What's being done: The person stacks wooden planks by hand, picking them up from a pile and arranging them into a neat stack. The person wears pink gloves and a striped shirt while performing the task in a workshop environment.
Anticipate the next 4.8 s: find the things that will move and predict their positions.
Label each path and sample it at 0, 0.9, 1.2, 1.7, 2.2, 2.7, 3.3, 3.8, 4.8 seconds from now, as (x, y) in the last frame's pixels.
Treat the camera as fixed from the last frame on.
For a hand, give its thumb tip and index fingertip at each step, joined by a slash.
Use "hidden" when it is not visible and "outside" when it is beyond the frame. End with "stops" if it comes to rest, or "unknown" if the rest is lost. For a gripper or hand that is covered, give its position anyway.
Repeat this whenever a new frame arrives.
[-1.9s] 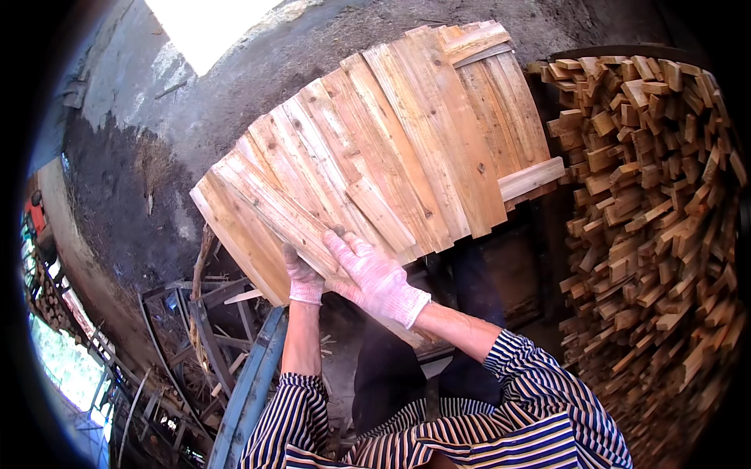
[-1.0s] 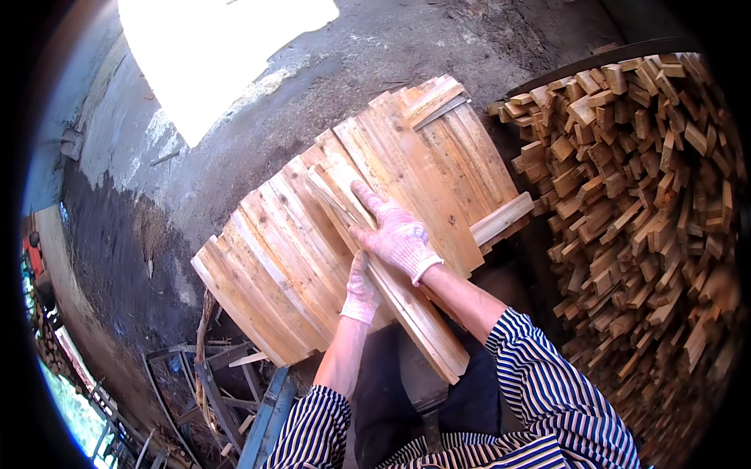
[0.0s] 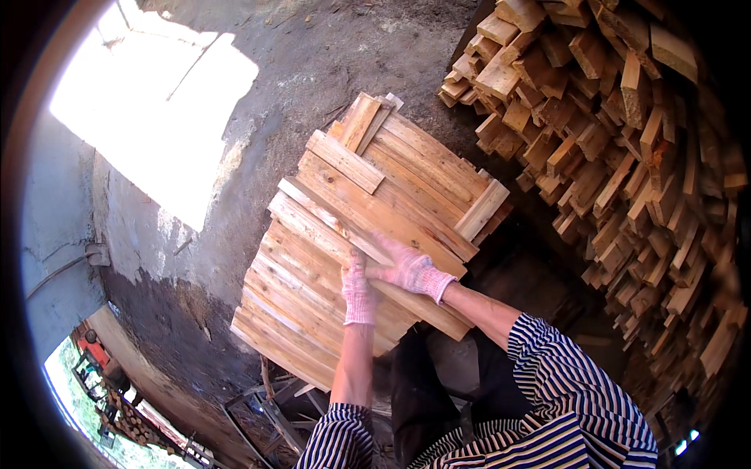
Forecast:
bundle of long wooden planks: (370, 256) (397, 178) (399, 194) (407, 196) (398, 195) (417, 192) stops
left hand: (354, 250)/(357, 245) (364, 240)/(322, 221) (384, 129)/(344, 98) (389, 115)/(360, 98) (351, 283)/(342, 273) (611, 343)/(603, 225) unknown
right hand: (367, 273)/(374, 233) (399, 192)/(389, 169) (393, 196)/(390, 168) (393, 194)/(393, 163) (458, 287)/(479, 252) (615, 373)/(652, 350) (658, 384)/(687, 349) unknown

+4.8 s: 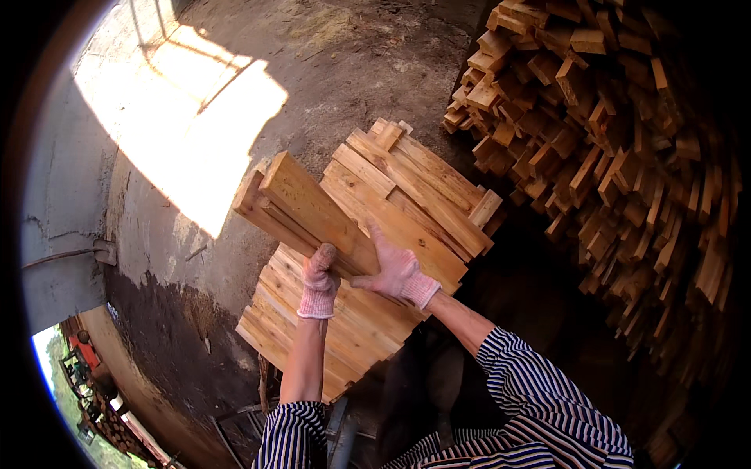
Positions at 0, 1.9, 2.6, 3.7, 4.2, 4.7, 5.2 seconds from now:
bundle of thick wooden planks: (323, 229) (446, 181) (431, 184) stops
wide wooden plank: hidden hidden hidden (376, 181) (440, 152) (454, 161) (467, 175)
narrow wooden planks: hidden hidden hidden (325, 216) (401, 270) (436, 227) (480, 270)
left hand: (330, 246)/(338, 229) outside unknown
right hand: (355, 284)/(369, 227) (504, 244)/(513, 218) (544, 259)/(549, 231) (426, 316)/(446, 195) (452, 174)/(446, 151) (429, 288)/(437, 254) (469, 291)/(472, 281)

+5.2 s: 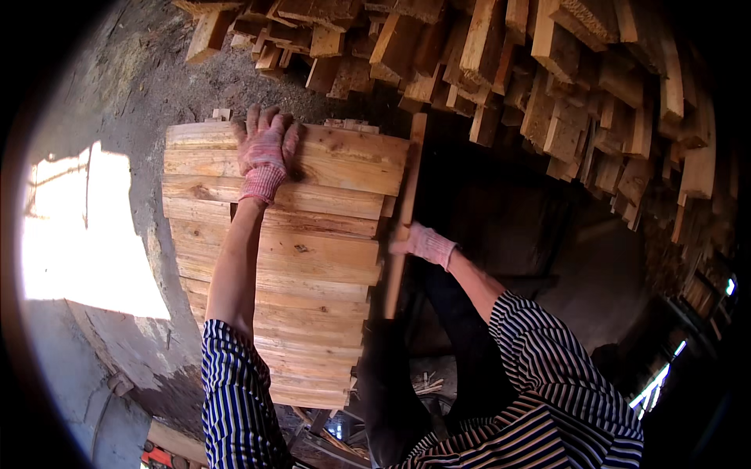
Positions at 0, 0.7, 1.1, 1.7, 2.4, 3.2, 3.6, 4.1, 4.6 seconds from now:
wide wooden plank: (287, 143) (244, 151) stops
narrow wooden planks: (405, 217) (421, 261) outside hidden hidden hidden hidden hidden hidden
left hand: (294, 133)/(282, 115) (321, 231)/(295, 206) outside/(293, 451) unknown
right hand: (404, 250)/(403, 233) (395, 302)/(408, 267) outside/(343, 414) unknown

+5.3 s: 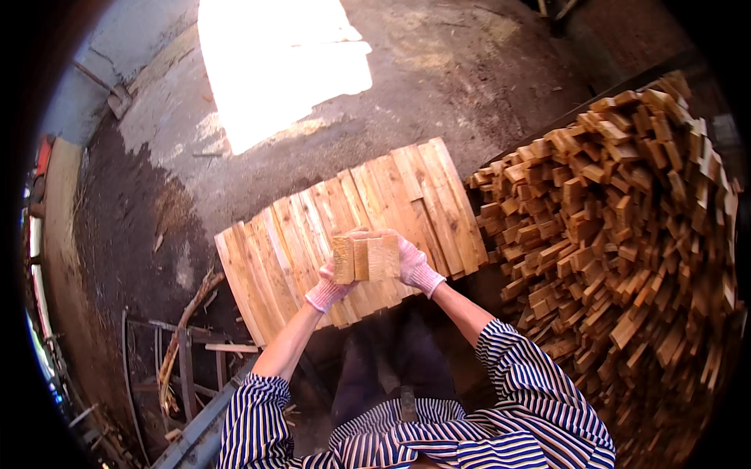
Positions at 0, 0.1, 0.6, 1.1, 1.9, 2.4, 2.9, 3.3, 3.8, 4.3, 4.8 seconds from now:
narrow wooden planks: (381, 256) (379, 253) (363, 189) (387, 178) (396, 168) stops
thick wooden plank: (344, 258) (351, 231) (291, 177) (281, 206) (299, 207) stops
bundle of pale wooden planks: hidden hidden hidden hidden hidden hidden hidden hidden hidden (707, 237) (680, 264)
left hand: (359, 269)/(365, 247) (353, 257)/(362, 238) (313, 250)/(298, 236) (278, 243)/(268, 223) (357, 311)/(353, 294) (511, 243)/(509, 209) unknown
right hand: (373, 272)/(375, 234) (374, 264)/(375, 229) (401, 199)/(392, 172) (379, 181)/(368, 175) (465, 331)/(491, 302) (564, 365)/(598, 369) unknown

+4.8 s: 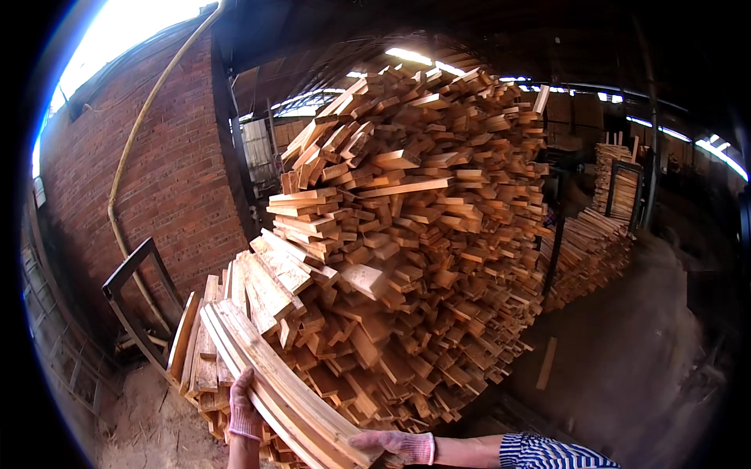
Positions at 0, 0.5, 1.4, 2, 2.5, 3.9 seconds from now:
yellowish wooden plank: (276, 393) (282, 446) outside outside outside hidden
bundle of pale wooden planks: (293, 381) (297, 421) outside outside outside outside
left hand: (250, 370)/(259, 365) (269, 435)/(288, 417) outside outside outside (270, 369)/(251, 351)
right hand: (358, 436)/(341, 446) outside/(367, 451) outside outside outside (339, 321)/(338, 277)

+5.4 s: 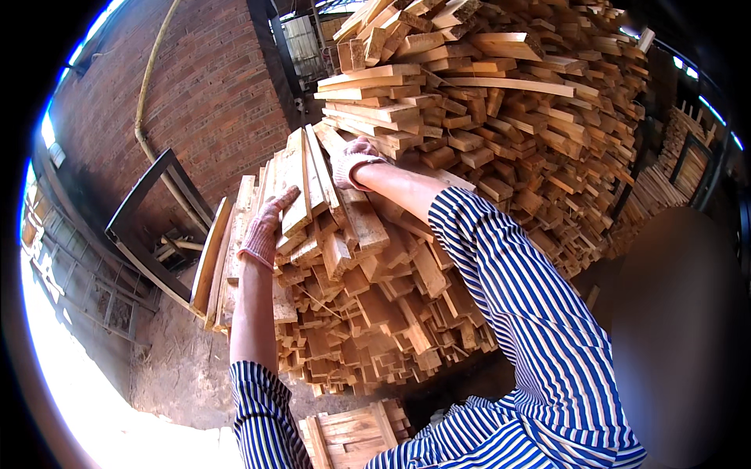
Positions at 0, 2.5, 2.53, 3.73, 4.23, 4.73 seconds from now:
bundle of mixed wooden planks: (319, 176) outside outside outside hidden hidden
left hand: (300, 185)/(300, 186) outside outside outside outside (250, 356)/(248, 338)
right hand: (361, 170)/(364, 162) outside outside outside (401, 455)/(397, 424) (330, 309)/(308, 265)

